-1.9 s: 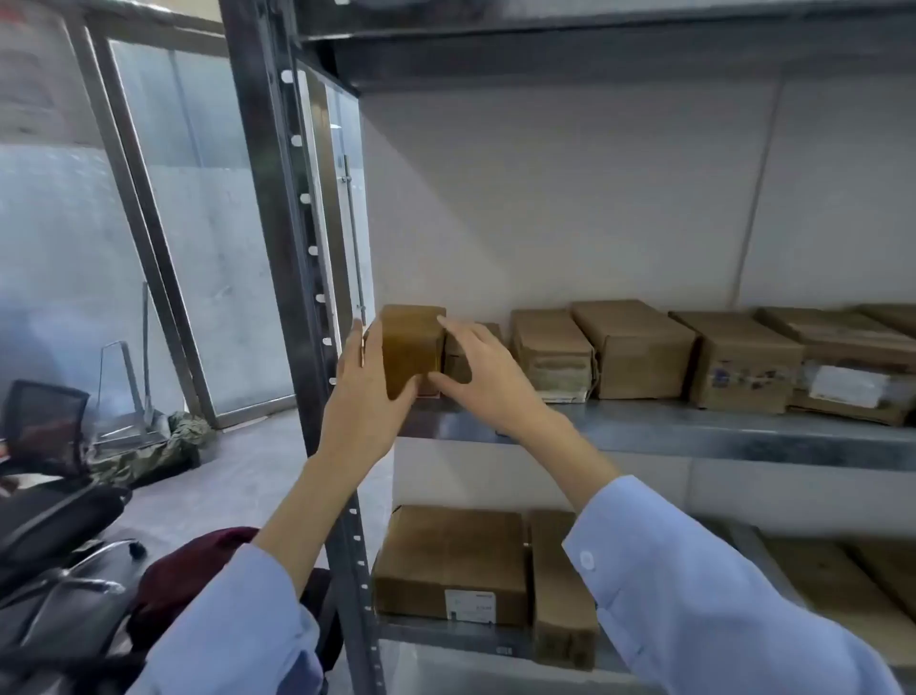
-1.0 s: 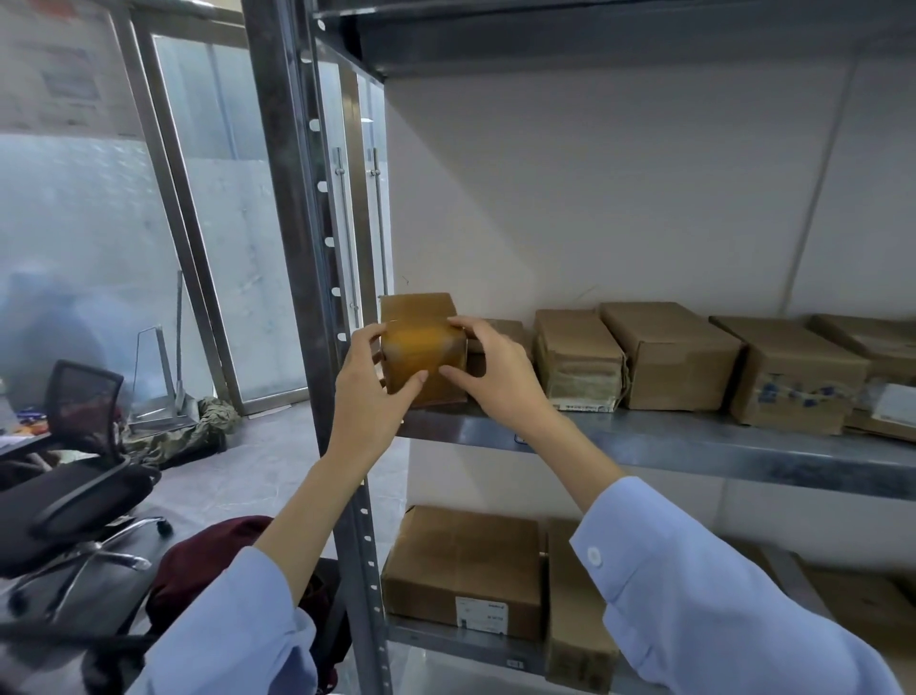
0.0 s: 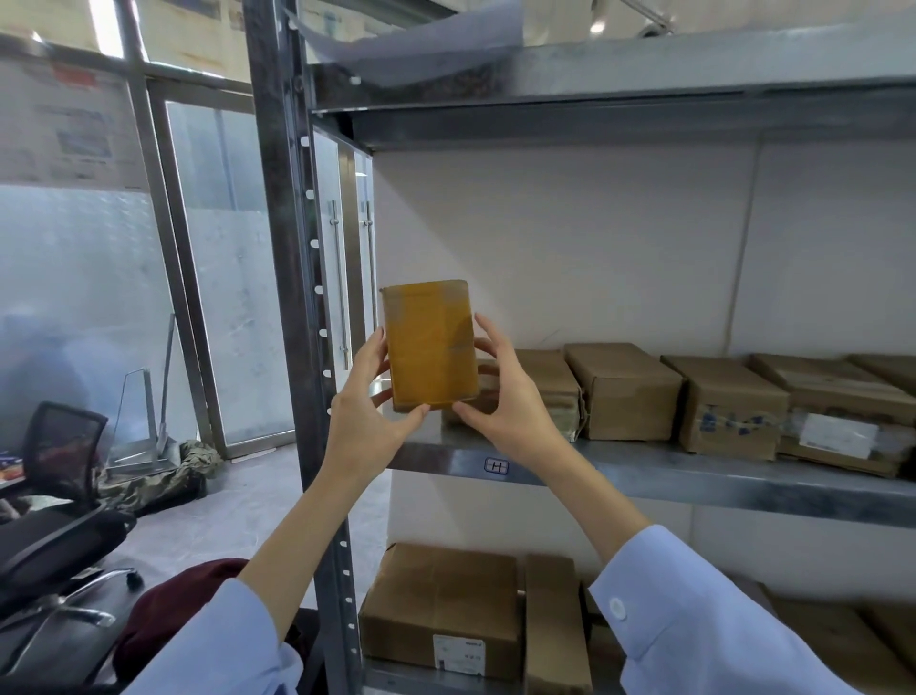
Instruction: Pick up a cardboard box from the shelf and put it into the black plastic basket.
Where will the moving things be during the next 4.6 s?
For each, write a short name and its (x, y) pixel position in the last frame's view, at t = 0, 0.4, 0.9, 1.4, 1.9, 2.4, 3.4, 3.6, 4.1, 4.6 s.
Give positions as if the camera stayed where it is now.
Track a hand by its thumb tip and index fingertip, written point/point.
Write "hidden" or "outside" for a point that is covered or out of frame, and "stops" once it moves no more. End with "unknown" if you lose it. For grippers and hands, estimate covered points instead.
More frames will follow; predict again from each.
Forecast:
yellow-taped box with pink note: (431, 344) (434, 346) (436, 349) (435, 349) (456, 372) (449, 391) (438, 375) (450, 382) (458, 414) (459, 448)
left hand: (435, 398)/(387, 328) (434, 390)/(385, 326) (436, 385)/(392, 336) (432, 401)/(394, 343) (427, 413)/(411, 357) (424, 417)/(394, 341) (412, 416)/(371, 352) (427, 431)/(385, 355) (424, 475)/(395, 382) (440, 517)/(407, 441)
right hand: (449, 400)/(477, 315) (451, 396)/(478, 318) (452, 389)/(484, 338) (444, 408)/(475, 337) (469, 420)/(494, 351) (481, 436)/(494, 363) (483, 407)/(509, 343) (471, 426)/(514, 341) (491, 449)/(513, 364) (497, 473)/(528, 392)

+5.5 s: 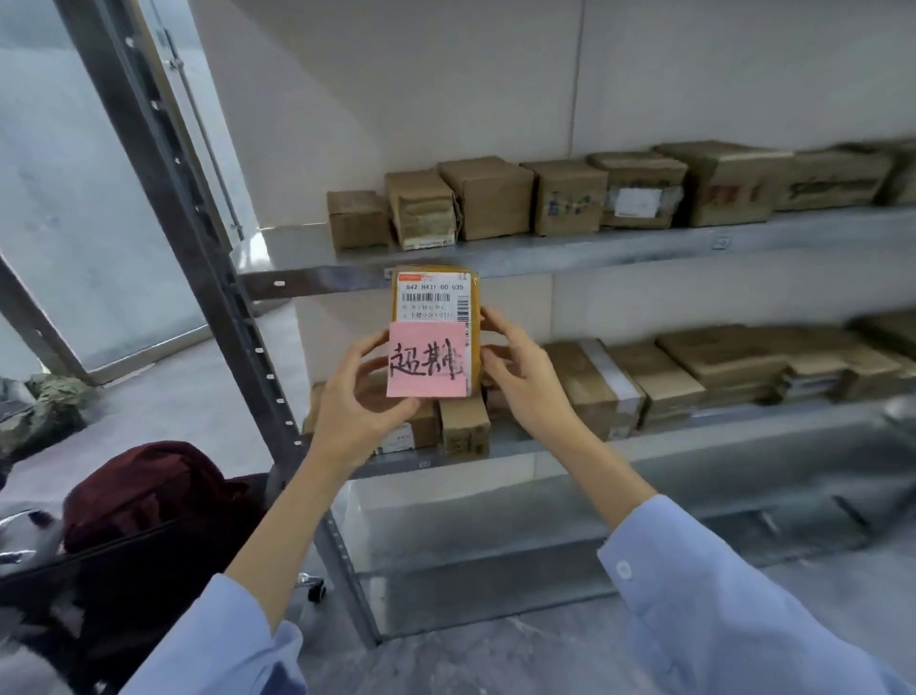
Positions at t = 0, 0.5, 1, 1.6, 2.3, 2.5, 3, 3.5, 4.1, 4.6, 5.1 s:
yellow-taped box with pink note: (434, 332) (698, 405) outside hidden hidden hidden hidden outside outside outside hidden
left hand: (431, 399)/(394, 334) (674, 477)/(648, 391) outside unknown
right hand: (483, 352)/(479, 305) (757, 440)/(756, 401) outside unknown

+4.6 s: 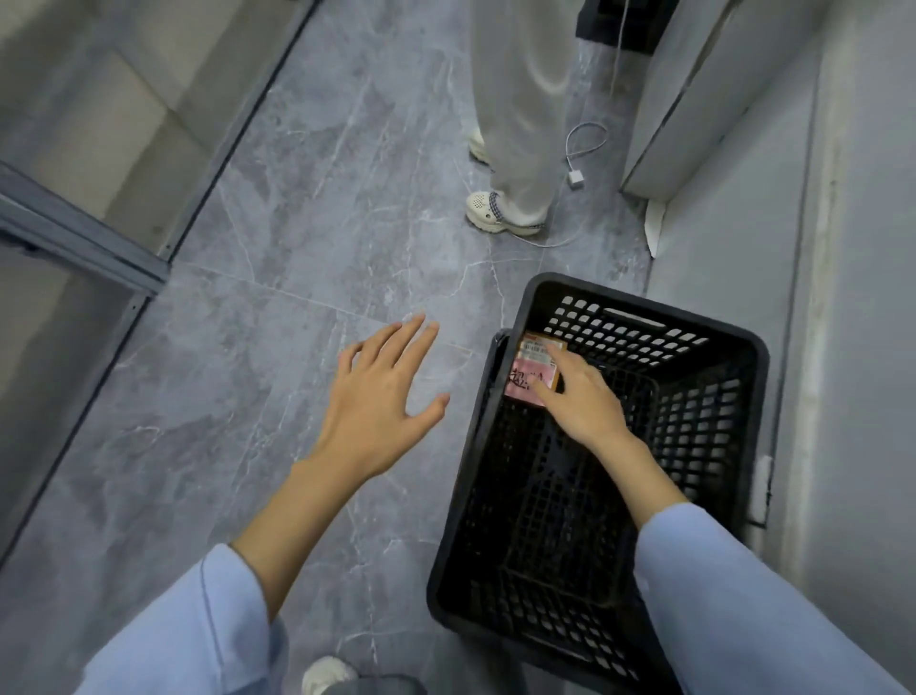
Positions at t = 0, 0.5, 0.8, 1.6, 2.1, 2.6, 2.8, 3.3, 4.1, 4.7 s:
left hand: (445, 391)/(430, 326) outside unknown
right hand: (530, 373)/(544, 337) outside unknown

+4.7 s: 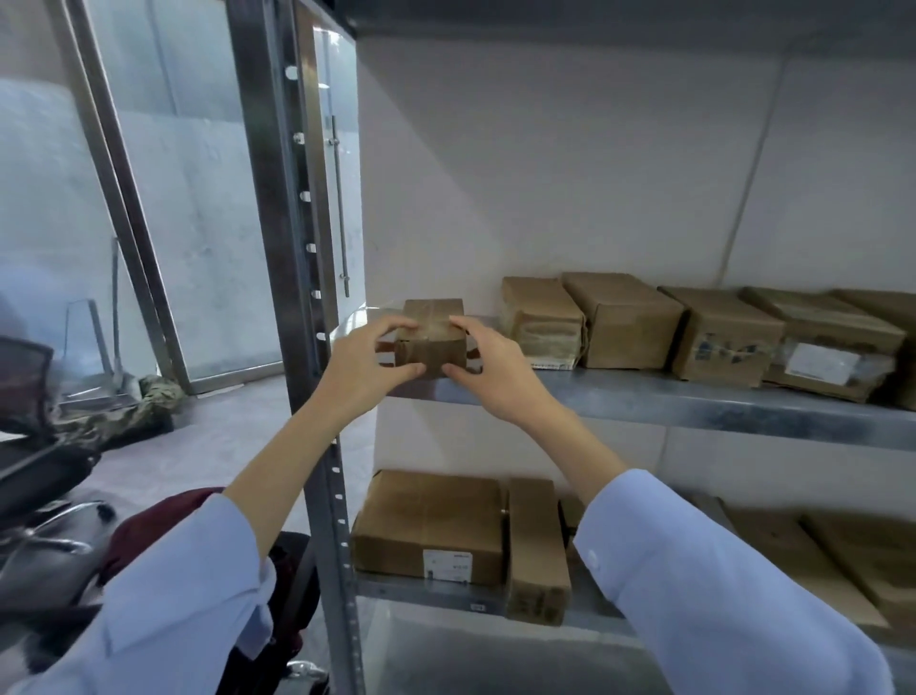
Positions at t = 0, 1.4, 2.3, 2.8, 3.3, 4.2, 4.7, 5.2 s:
small brown box with white label: (431, 335) (447, 291) (462, 303) (458, 318) (451, 325) (464, 315) stops
left hand: (424, 367)/(418, 327) (440, 323)/(405, 264) (440, 329)/(416, 284) (436, 339)/(419, 299) (435, 347)/(422, 311) (539, 331)/(524, 280) (522, 332)/(511, 295) (524, 331)/(507, 288)
right hand: (444, 368)/(452, 318) (446, 327)/(480, 252) (457, 341)/(483, 283) (460, 339)/(469, 305) (457, 345)/(464, 315) (565, 331)/(571, 286) (551, 341)/(552, 307) (544, 332)/(553, 291)

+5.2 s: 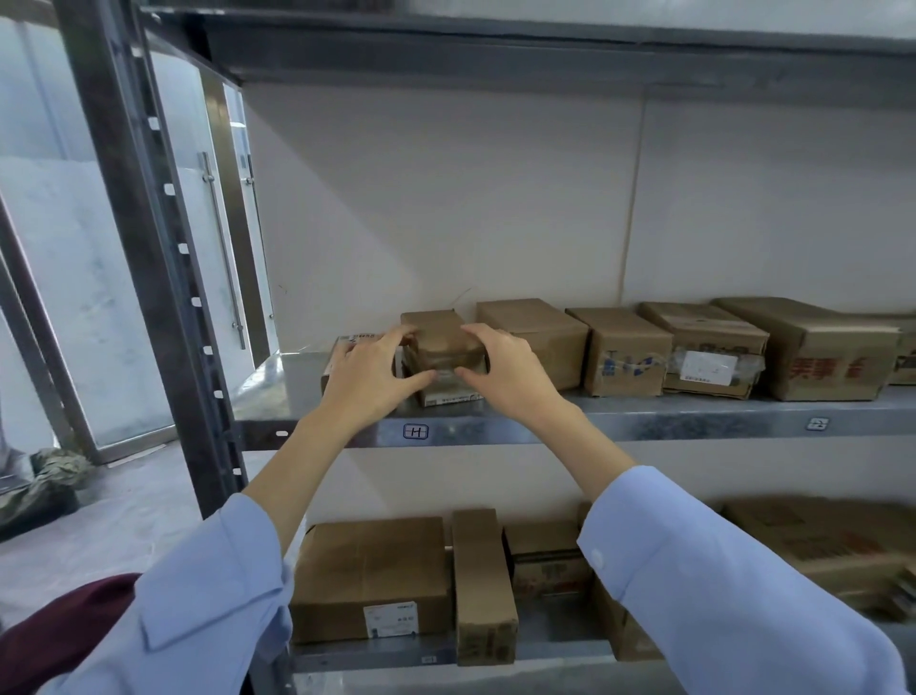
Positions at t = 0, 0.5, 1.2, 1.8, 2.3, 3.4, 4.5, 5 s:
brown box with blue note: (441, 355) (442, 355) (442, 291) (446, 303) (446, 307) (437, 317) (419, 301) (412, 302)
left hand: (437, 366)/(417, 324) (437, 368)/(413, 326) (437, 336)/(402, 281) (444, 344)/(401, 271) (441, 347)/(408, 291) (433, 356)/(402, 298) (392, 325)/(353, 275) (384, 327)/(343, 267)
right hand: (457, 365)/(463, 322) (453, 369)/(462, 328) (460, 334)/(475, 283) (458, 346)/(499, 266) (451, 350)/(480, 296) (433, 355)/(472, 294) (472, 329)/(498, 279) (484, 312)/(484, 276)

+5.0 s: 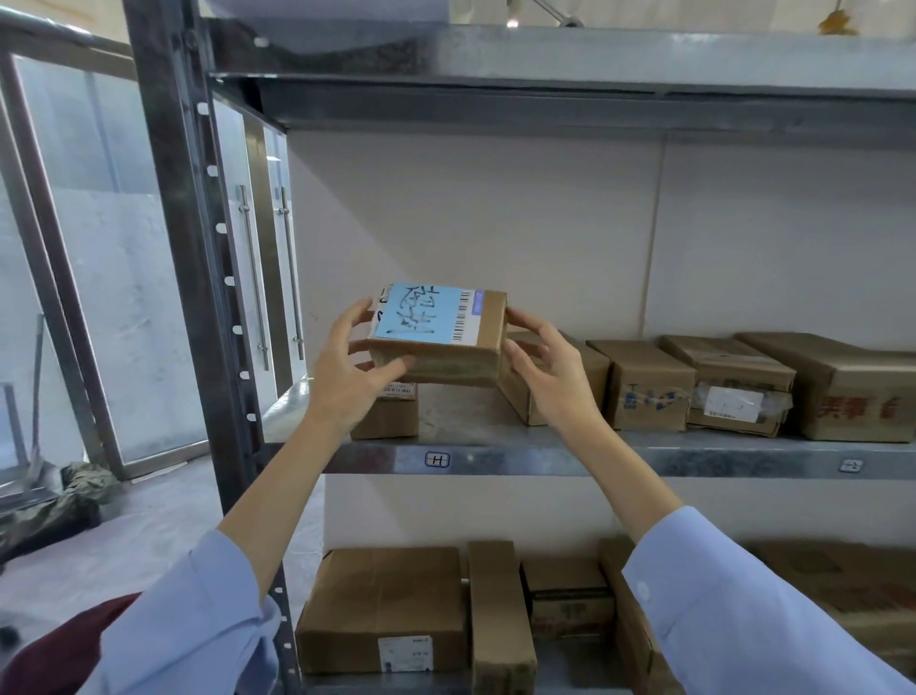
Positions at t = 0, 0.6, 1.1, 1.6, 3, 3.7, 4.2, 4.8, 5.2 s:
brown box with blue note: (438, 334) (460, 342) (467, 340) (468, 367) outside hidden hidden hidden hidden
left hand: (411, 357)/(374, 300) (427, 374)/(394, 322) (422, 382)/(405, 328) (440, 426)/(426, 352) outside unknown
right hand: (507, 345)/(508, 310) (484, 374)/(519, 309) (505, 364)/(525, 306) (510, 373)/(529, 312) outside unknown

